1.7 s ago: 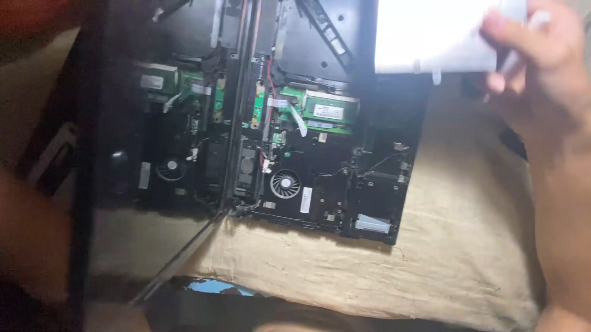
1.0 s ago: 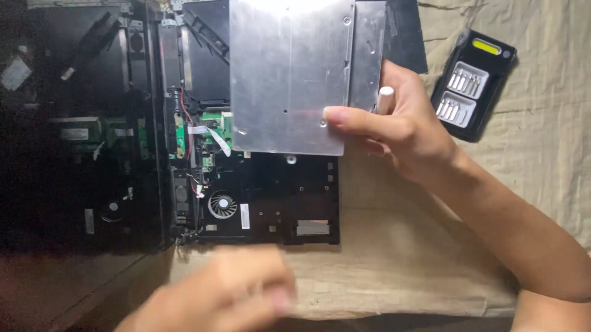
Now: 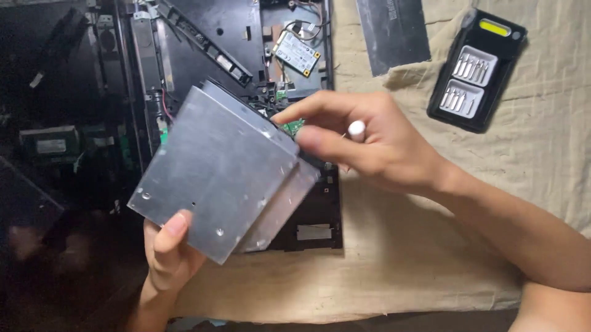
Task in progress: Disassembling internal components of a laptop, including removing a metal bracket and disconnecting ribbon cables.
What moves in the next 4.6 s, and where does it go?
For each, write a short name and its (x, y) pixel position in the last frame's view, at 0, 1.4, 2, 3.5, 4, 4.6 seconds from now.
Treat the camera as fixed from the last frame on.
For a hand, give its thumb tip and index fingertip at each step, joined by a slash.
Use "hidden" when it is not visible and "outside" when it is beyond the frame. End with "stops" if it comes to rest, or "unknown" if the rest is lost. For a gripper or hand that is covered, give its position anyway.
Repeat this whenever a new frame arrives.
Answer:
silver optical drive: (224, 171) (258, 132) (245, 145) (253, 118) stops
perforated metal cover plate: hidden (313, 103) (299, 105) (319, 93) (313, 91) (313, 96)
white precision screwdriver: (356, 133) (370, 82) (366, 104) (398, 74) hidden hidden
left hand: (185, 218)/(194, 183) (205, 193)/(160, 164) (212, 201)/(166, 177) (212, 196)/(146, 161) (223, 203)/(208, 194) (228, 204)/(222, 193)
right hand: (303, 141)/(277, 122) (318, 102)/(323, 95) (314, 118)/(316, 108) (356, 91)/(371, 99) (281, 122)/(340, 53) (289, 127)/(323, 76)

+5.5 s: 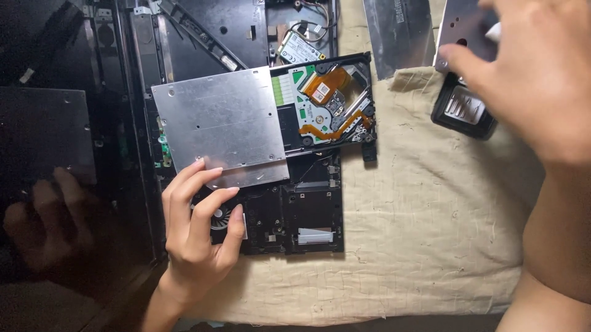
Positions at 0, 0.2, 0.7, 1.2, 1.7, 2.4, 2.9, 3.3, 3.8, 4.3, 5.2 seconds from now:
perforated metal cover plate: (464, 32) (495, 21) stops
white precision screwdriver: (494, 32) (438, 87) (446, 97) (407, 94) (364, 92) (390, 85) (391, 94) (421, 62) (419, 53) (407, 86) (403, 93)
left hand: (235, 204)/(231, 192) (232, 208)/(234, 203) (299, 210)/(306, 201) (331, 183)/(329, 136) (335, 205)/(346, 200) (331, 204)/(336, 201) (329, 203)/(336, 200) (329, 203)/(335, 201) (329, 201)/(335, 199) (329, 202)/(336, 195) (319, 182)/(328, 138)
right hand: (444, 49)/(477, 38) (417, 77)/(446, 91) (393, 91)/(434, 103) (393, 93)/(408, 94) (349, 124)/(358, 112) (360, 123)/(395, 104) (365, 127)/(400, 114) (378, 123)/(410, 80) (431, 91)/(410, 85) (391, 121)/(403, 108) (360, 74)/(398, 92)

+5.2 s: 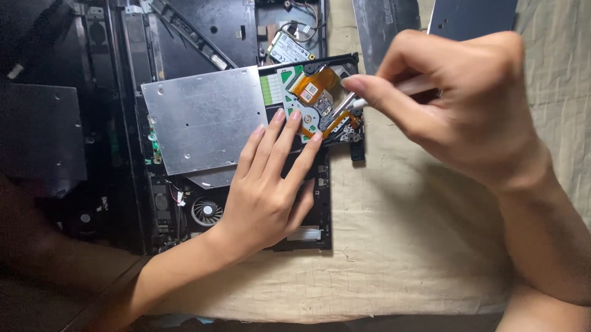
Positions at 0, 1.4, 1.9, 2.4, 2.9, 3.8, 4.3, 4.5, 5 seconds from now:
white precision screwdriver: (392, 92) hidden hidden (341, 104) (348, 99) hidden hidden (341, 110) hidden
right hand: (350, 72)/(388, 91) (329, 88)/(339, 95) (329, 96)/(322, 84) (337, 96)/(317, 82) (334, 98)/(327, 84) (330, 105)/(332, 99) (334, 95)/(331, 87) (339, 103)/(319, 85) (336, 107)/(319, 84)

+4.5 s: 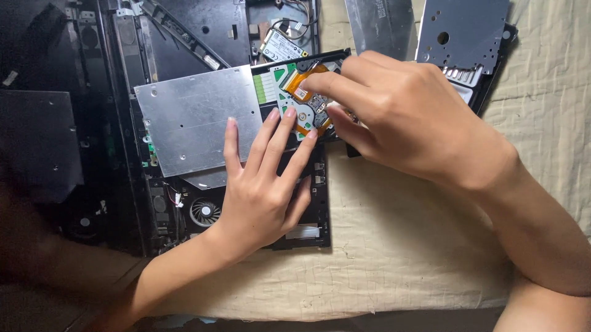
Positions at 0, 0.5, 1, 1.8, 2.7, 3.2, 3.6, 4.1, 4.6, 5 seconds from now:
right hand: (334, 100)/(313, 84) (331, 105)/(313, 82) (331, 101)/(326, 92) (333, 104)/(320, 87) (316, 91)/(314, 88) (315, 90)/(316, 83) (318, 95)/(318, 91) (306, 96)/(318, 91) (309, 95)/(312, 88) (327, 91)/(312, 78)

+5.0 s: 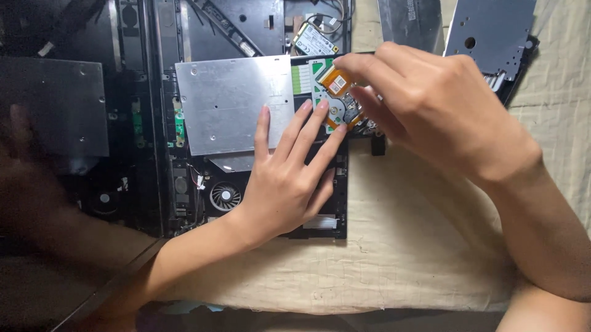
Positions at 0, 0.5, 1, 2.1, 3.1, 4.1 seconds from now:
right hand: (362, 82)/(349, 68) (361, 82)/(359, 69) (363, 82)/(371, 85) (363, 80)/(353, 69) (360, 78)/(362, 75) (368, 84)/(352, 66)

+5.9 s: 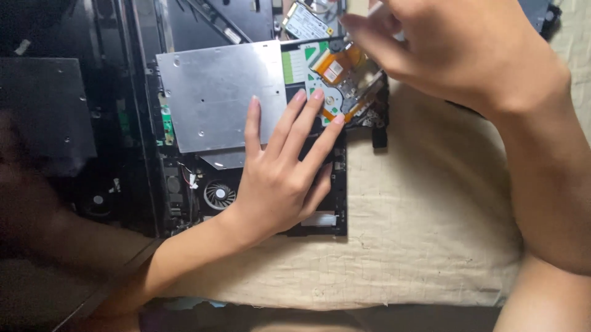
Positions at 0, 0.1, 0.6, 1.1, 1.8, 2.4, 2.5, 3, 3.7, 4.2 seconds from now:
white precision screwdriver: (371, 17) (373, 16) (372, 19) (369, 20) (358, 30) (357, 27) (359, 30) (361, 29) (365, 34) (367, 37)
right hand: (358, 21)/(395, 15) (356, 24)/(388, 20) (350, 20)/(343, 5) (351, 25)/outside (346, 36)/outside (335, 23)/(335, 23) (342, 35)/outside (349, 34)/outside (340, 30)/(328, 22) (359, 42)/(325, 0)

